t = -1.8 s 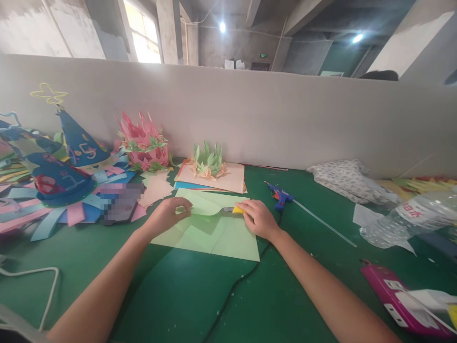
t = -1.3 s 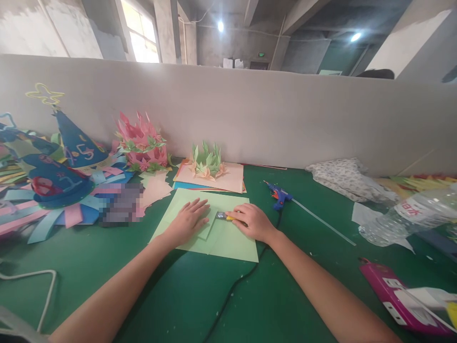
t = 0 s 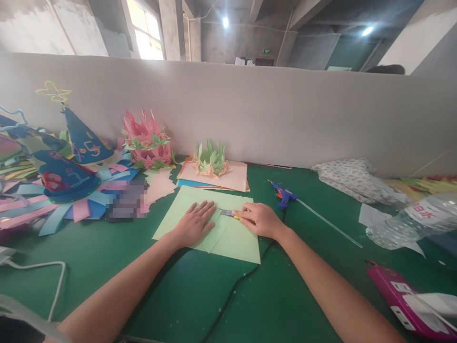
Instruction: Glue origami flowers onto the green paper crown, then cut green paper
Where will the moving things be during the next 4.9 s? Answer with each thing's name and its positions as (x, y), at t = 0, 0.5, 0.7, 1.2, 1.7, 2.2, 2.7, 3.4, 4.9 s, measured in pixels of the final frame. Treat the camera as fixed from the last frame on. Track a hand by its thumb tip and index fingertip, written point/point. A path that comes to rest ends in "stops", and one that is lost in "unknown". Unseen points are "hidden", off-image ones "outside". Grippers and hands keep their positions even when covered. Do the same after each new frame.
yellow utility knife: (235, 214) (234, 218) (234, 218) (233, 215) (230, 218) (228, 215) (225, 213) (214, 205) (254, 195)
large light green paper sheet: (222, 234) (222, 234) (222, 234) (222, 234) (222, 234) (222, 234) (222, 234) (222, 234) (235, 243)
left hand: (215, 224)/(218, 206) (205, 214)/(200, 200) stops
right hand: (242, 218)/(234, 214) (240, 220)/(231, 217) (239, 219)/(230, 216) (240, 217)/(232, 214) (235, 221)/(226, 216) (234, 219)/(225, 214) (229, 217)/(221, 212) (218, 209)/(210, 203) (227, 210)/(223, 199)

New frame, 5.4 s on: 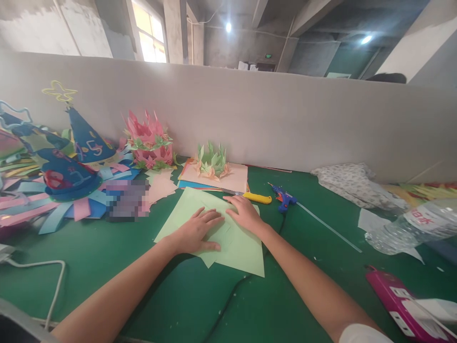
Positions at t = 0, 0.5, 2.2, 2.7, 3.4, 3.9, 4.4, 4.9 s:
large light green paper sheet: (230, 236) (228, 233) (215, 209) (218, 219) (213, 211) (212, 198) (217, 206) (216, 207)
stack of small green paper pieces: (204, 250) (206, 255) (190, 248) stops
left hand: (222, 251)/(228, 219) (222, 252)/(226, 217) (190, 196)/(193, 196) (183, 189)/(193, 193) (190, 193)/(193, 198) (199, 201)/(198, 195) (203, 205)/(205, 203) (198, 199)/(201, 201)
right hand: (228, 210)/(223, 197) (228, 207)/(224, 191) (247, 194)/(237, 179) (241, 205)/(234, 201) (237, 193)/(236, 194) (238, 188)/(232, 186) (223, 208)/(225, 196) (222, 210)/(225, 197)

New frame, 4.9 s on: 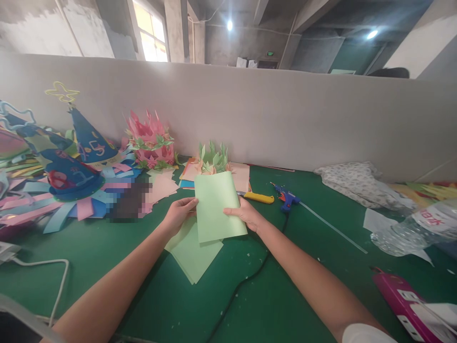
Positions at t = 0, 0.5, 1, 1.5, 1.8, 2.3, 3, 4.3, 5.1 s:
large light green paper sheet: (218, 207) (218, 208) (217, 208) (218, 207) (218, 207) (218, 207) (218, 208) (208, 210) (201, 213)
left hand: (200, 199)/(203, 201) (198, 198)/(201, 200) (199, 199)/(199, 201) (201, 202)/(199, 199) (201, 202)/(199, 199) (201, 203)/(199, 197) (202, 204)/(198, 197) (192, 208)/(194, 201) (185, 211)/(188, 203)
right hand: (224, 210)/(227, 197) (225, 212)/(225, 199) (224, 212)/(225, 199) (223, 211)/(226, 199) (223, 211)/(226, 199) (223, 213)/(225, 198) (223, 213)/(226, 199) (223, 213)/(217, 198) (218, 223)/(211, 224)

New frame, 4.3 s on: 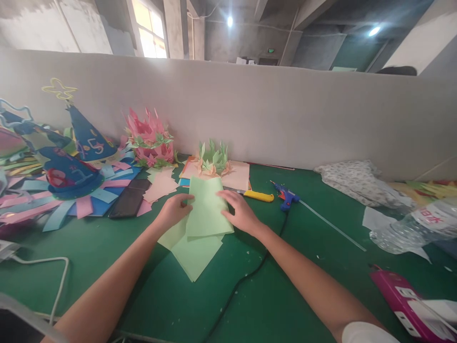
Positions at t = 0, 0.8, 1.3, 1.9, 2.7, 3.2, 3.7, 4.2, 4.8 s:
large light green paper sheet: (208, 208) (201, 211) (201, 212) (202, 213) (202, 214) (202, 221) (202, 221) (202, 222) (203, 218)
left hand: (192, 206)/(193, 199) (185, 209)/(188, 201) (185, 217)/(188, 203) (184, 218)/(189, 205) (182, 219)/(190, 207) (179, 224)/(189, 210) unknown
right hand: (223, 211)/(217, 196) (218, 221)/(211, 222) (221, 221)/(207, 230) (219, 229)/(209, 228) (218, 209)/(214, 206) (217, 207)/(215, 208) (214, 216)/(219, 203) (215, 214)/(213, 201) (222, 199)/(226, 185)

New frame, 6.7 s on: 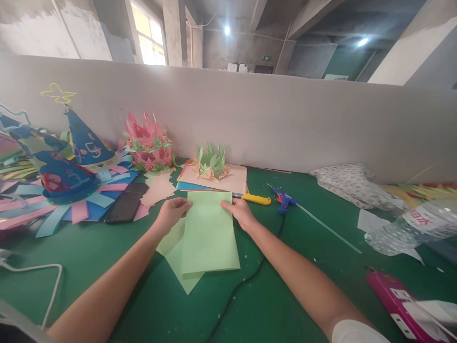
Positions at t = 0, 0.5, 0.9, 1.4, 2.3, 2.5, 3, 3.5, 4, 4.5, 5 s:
large light green paper sheet: (210, 231) (213, 232) (213, 232) (209, 229) (203, 221) stops
left hand: (194, 203)/(190, 208) (195, 204)/(188, 211) (195, 204)/(188, 211) (191, 201)/(184, 207) (151, 188)/(145, 186) (141, 193)/(120, 191) (147, 196)/(123, 190) (147, 195)/(122, 190) (146, 195)/(123, 191) (135, 191)/(127, 187) (123, 206)/(129, 200)
right hand: (222, 202)/(221, 204) (227, 196)/(224, 196) (229, 192)/(228, 195) (227, 193)/(226, 193) (218, 205)/(221, 208) stops

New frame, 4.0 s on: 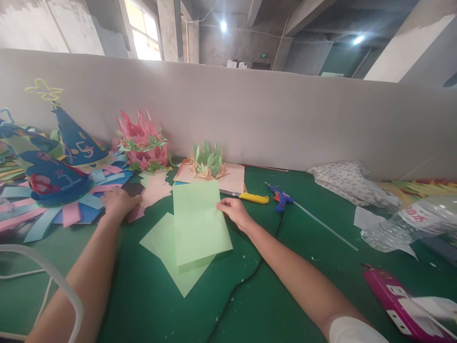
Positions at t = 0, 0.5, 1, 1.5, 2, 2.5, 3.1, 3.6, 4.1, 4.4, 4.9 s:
yellow utility knife: (251, 197) (251, 197) (251, 197) (251, 197) (251, 197) (251, 197) (251, 197) (251, 197) (245, 197) (242, 204) (238, 221)
large light green paper sheet: (199, 221) (199, 221) (200, 222) (200, 225) (199, 236) (188, 225) (187, 219) (178, 210) stops
left hand: (142, 196)/(117, 192) (130, 192)/(121, 188) (117, 207)/(123, 201) (176, 188)/(172, 175) (207, 195)/(203, 192) (189, 188)/(187, 186) (187, 184)/(187, 183) (174, 181)/(174, 177) (206, 227)/(207, 206) (205, 233)/(206, 216) (203, 225)/(200, 226)
right hand: (216, 204)/(218, 208) (216, 205)/(218, 208) (215, 205)/(218, 208) (214, 206)/(218, 209) (211, 209)/(215, 213) (210, 213)/(212, 217) (212, 207)/(214, 211) (216, 222)/(219, 230) (246, 203)/(240, 196) (245, 206)/(238, 202) (243, 222)/(232, 220)

